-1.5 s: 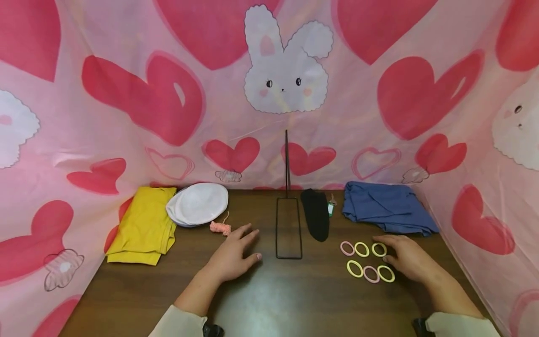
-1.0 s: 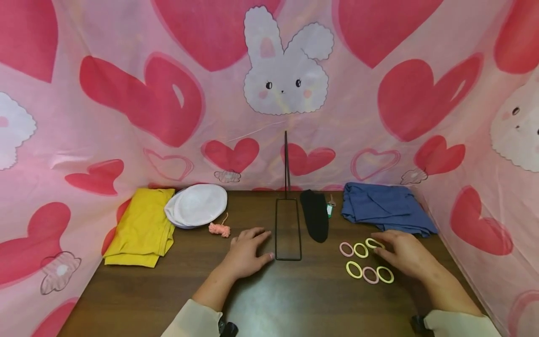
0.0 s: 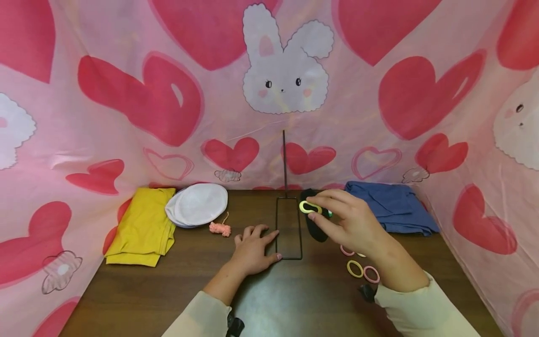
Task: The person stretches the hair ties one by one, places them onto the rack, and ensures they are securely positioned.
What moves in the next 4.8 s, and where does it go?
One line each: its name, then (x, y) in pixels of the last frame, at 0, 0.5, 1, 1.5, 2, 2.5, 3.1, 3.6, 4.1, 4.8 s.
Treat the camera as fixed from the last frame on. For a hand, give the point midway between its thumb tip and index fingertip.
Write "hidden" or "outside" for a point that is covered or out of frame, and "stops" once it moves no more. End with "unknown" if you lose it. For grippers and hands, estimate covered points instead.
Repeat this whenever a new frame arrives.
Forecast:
yellow hair tie: (310, 208) (294, 193) (291, 183) (291, 164) (290, 149) (287, 136) (283, 140) stops
right hand: (309, 211) (293, 197) (290, 187) (290, 166) (291, 148) (290, 135) (303, 169) (320, 194) (341, 224) (349, 246)

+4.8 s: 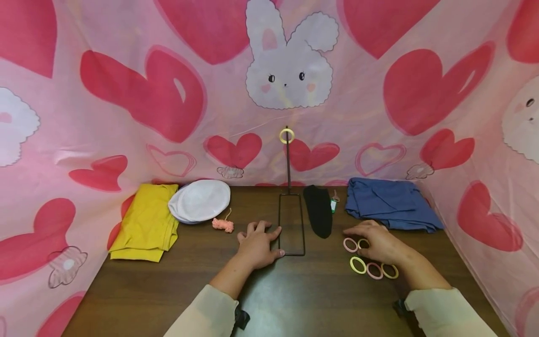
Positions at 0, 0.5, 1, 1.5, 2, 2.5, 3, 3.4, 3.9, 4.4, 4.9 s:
pink hair tie: (350, 244) (346, 241) (331, 224) (317, 211) (305, 197) (296, 188) (294, 175) (294, 161) (292, 144) (283, 135) (287, 137)
right hand: (352, 243) (347, 242) (333, 228) (319, 213) (305, 201) (295, 191) (296, 179) (294, 164) (291, 147) (293, 140) (307, 160)

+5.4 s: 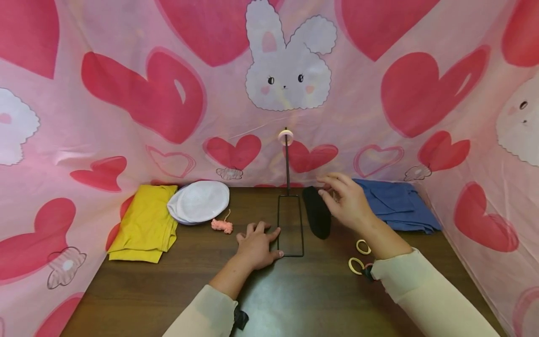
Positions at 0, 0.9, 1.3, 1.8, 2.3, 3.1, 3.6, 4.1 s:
yellow hair tie: (363, 246) (363, 246) (363, 246) (362, 246) (357, 238) (330, 220) (310, 208) (300, 195)
right hand: (320, 186) (348, 226) (358, 241) (363, 247) (358, 240) (330, 222) (311, 211) (301, 198)

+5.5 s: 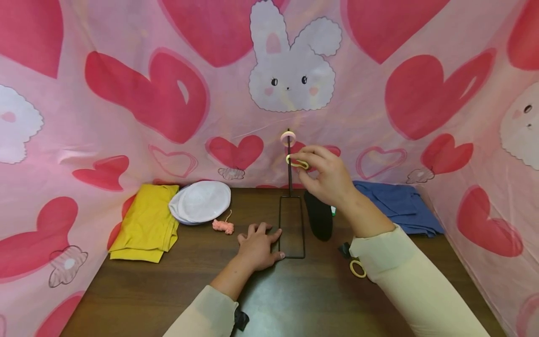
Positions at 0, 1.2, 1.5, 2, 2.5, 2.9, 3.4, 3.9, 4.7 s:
yellow hair tie: (296, 162) (289, 141) stops
pink hair tie: (374, 274) (374, 274) (374, 274) (374, 274) (374, 274) (374, 274) (374, 274) (374, 274) (364, 252)
right hand: (294, 164) (302, 159) (309, 171) (323, 191) (336, 222) (348, 242) (366, 266) (371, 277) (363, 257)

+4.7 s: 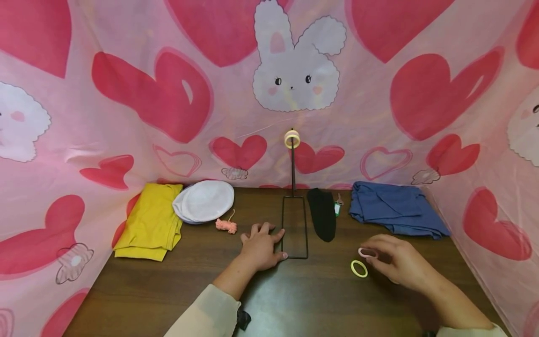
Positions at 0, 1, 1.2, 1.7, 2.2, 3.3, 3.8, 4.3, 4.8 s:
pink hair tie: (368, 253) (332, 229) (326, 224) (312, 211) (302, 197) (299, 167) (297, 149) (292, 144) (292, 144)
right hand: (367, 258) (330, 234) (323, 230) (307, 216) (299, 201) (298, 169) (296, 150) (302, 154) (318, 183)

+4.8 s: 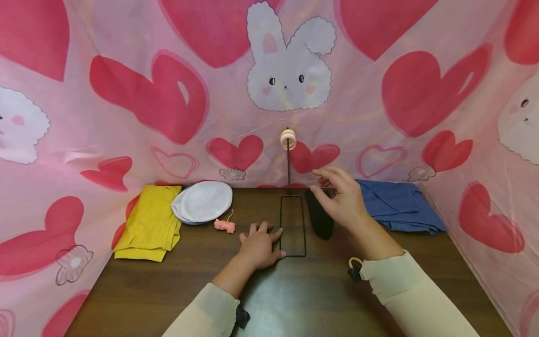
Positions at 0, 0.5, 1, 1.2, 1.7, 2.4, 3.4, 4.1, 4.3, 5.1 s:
yellow hair tie: (356, 265) (356, 265) (356, 265) (356, 265) (356, 265) (351, 259) (324, 216) (302, 199) (297, 194) (294, 173)
right hand: (313, 181) (332, 211) (341, 235) (345, 242) (354, 264) (351, 260) (325, 220) (303, 204) (300, 198) (293, 178)

